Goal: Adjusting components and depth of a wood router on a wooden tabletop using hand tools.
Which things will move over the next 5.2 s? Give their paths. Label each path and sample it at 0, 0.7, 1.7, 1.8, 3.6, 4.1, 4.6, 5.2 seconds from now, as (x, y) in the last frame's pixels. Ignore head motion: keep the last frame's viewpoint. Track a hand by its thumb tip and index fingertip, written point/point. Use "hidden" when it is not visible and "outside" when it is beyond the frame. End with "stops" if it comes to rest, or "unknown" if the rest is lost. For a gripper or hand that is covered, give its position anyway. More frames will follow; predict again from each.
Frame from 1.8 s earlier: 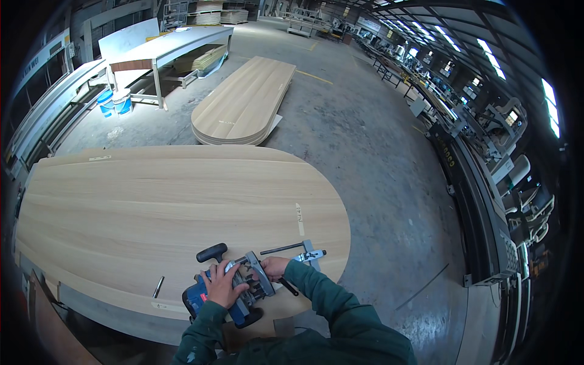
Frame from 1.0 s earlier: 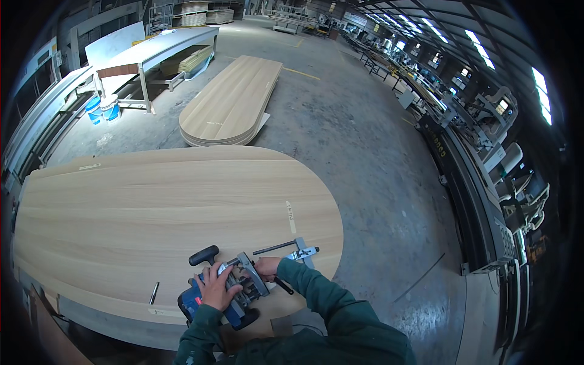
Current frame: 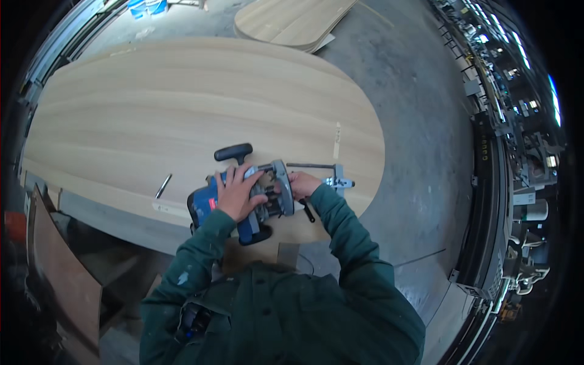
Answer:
left hand: (262, 201)/(260, 174) (264, 205)/(260, 178) (264, 205)/(261, 178) (264, 205)/(261, 178) (265, 205)/(262, 180) (264, 203)/(261, 178) (261, 208)/(259, 182) (260, 210)/(256, 185)

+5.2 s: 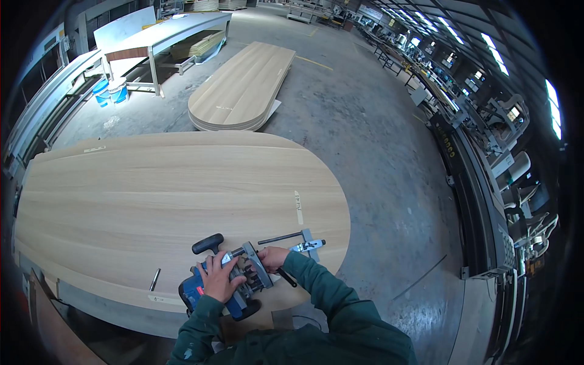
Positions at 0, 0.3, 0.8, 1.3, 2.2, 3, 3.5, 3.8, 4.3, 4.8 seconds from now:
black open-end wrench: (285, 276) (285, 276) (285, 276) (285, 276) (285, 278) (304, 281) (226, 341) (204, 339) (203, 336) (201, 340)
dark collet nut: hidden hidden (255, 265) (270, 305) (225, 338) (206, 341) (190, 326) stops
left hand: (244, 281)/(236, 260) (242, 277)/(236, 255) (245, 278)/(238, 256) (271, 317)/(268, 297) (230, 342)/(236, 341) (199, 340)/(197, 335) (190, 328)/(187, 323) stops
right hand: (250, 268)/(255, 270) (254, 266)/(256, 264) (255, 261)/(261, 266) (279, 303)/(281, 308) (292, 292)/(295, 283) (311, 296)/(310, 296) (243, 352)/(243, 350) (220, 352)/(223, 350) (218, 346)/(223, 345) (212, 354)/(217, 351)

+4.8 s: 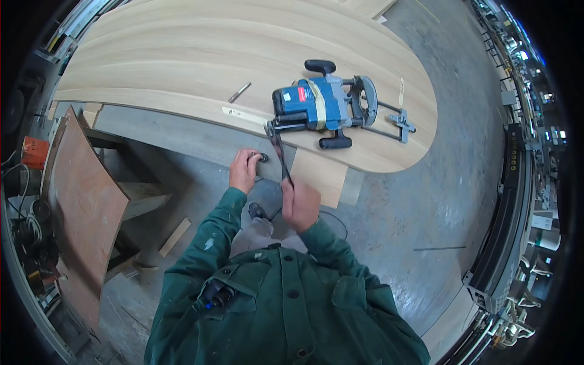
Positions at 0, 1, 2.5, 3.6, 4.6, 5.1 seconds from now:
black open-end wrench: (282, 159) (284, 173) (280, 166) (286, 173) (287, 162) (278, 170)

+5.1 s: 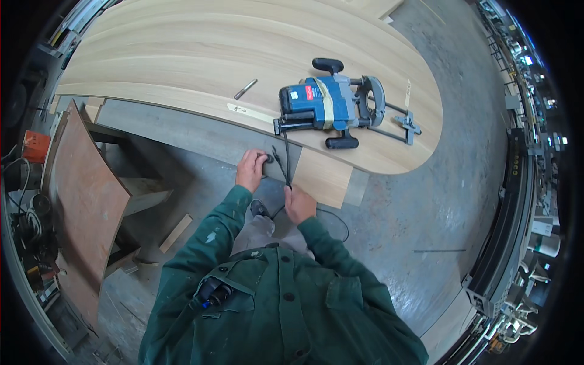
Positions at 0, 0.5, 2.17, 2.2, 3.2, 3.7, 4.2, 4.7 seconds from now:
black open-end wrench: (281, 168) (281, 174) (323, 165) (319, 166) (330, 173) stops
dark collet nut: (269, 159) (267, 156) hidden hidden hidden hidden (287, 144) (293, 153)
silver router bit: (245, 89) (245, 89) (245, 89) (245, 89) (245, 89) (247, 89) (261, 123) (268, 142)
left hand: (262, 156)/(262, 154) (263, 155)/(262, 154) (329, 307)/(332, 300) (330, 302)/(331, 296) (373, 250)/(385, 241) (245, 98)/(244, 89) (263, 127)/(264, 121) (274, 145)/(270, 138)
right hand: (286, 189)/(289, 191) (282, 190)/(285, 189) (330, 187)/(338, 170) (328, 187)/(336, 169) (291, 162)/(288, 147) (290, 160)/(291, 156) (285, 153)/(291, 145) (295, 159)/(297, 154)

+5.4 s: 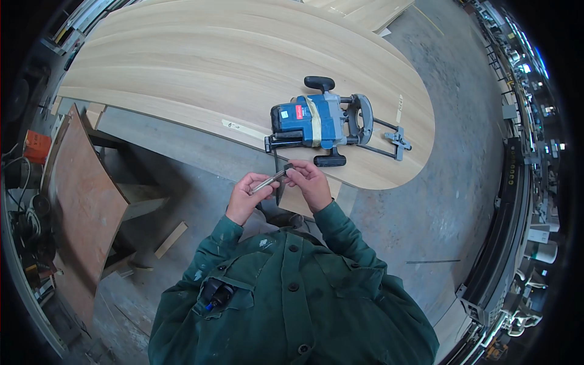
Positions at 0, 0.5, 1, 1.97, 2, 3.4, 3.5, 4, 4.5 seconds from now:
black open-end wrench: (319, 189) (319, 189) (319, 189) (306, 181) (308, 181) (273, 174) stops
dark collet nut: (288, 169) (269, 170) (268, 175) stops
left hand: (267, 185)/(266, 178) (264, 180)/(263, 169) (265, 185)/(268, 174) (276, 185)/(275, 171) stops
right hand: (292, 171)/(290, 162) (270, 178)/(268, 162) (267, 182)/(265, 171) (310, 193)/(315, 182) (315, 193)/(320, 183) (282, 193)/(286, 191) (280, 190)/(284, 187) (278, 192)/(280, 186) (276, 190)/(278, 185)

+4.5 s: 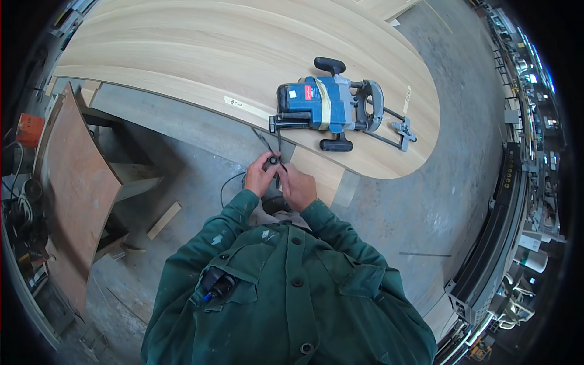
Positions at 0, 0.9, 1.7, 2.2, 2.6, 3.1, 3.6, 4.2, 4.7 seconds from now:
blue plunge router: (328, 104) (328, 104) (328, 104) (328, 104) (327, 103) (324, 105) (322, 119) stops
black open-end wrench: (275, 155) (271, 162) (317, 172) stops
dark collet nut: (273, 161) (272, 162) (270, 154) (318, 148) (348, 135) hidden hidden (350, 155) (351, 155)
silver router bit: hidden hidden (283, 163) (328, 168) hidden hidden hidden hidden hidden
left hand: (276, 166)/(278, 154) (273, 169)/(275, 157) (276, 155)/(280, 146) (326, 157)/(328, 146) (355, 139)/(356, 129) (374, 118)/(356, 106) (370, 147)/(357, 131) (364, 162)/(355, 148) (365, 163)/(356, 149)
right hand: (279, 173)/(281, 168) (275, 175)/(276, 172) (292, 182)/(302, 157) (336, 170)/(336, 159) (376, 121)/(365, 132) (365, 127)/(363, 133) (358, 158)/(351, 164) (348, 141)/(343, 151) (346, 144)/(343, 152)

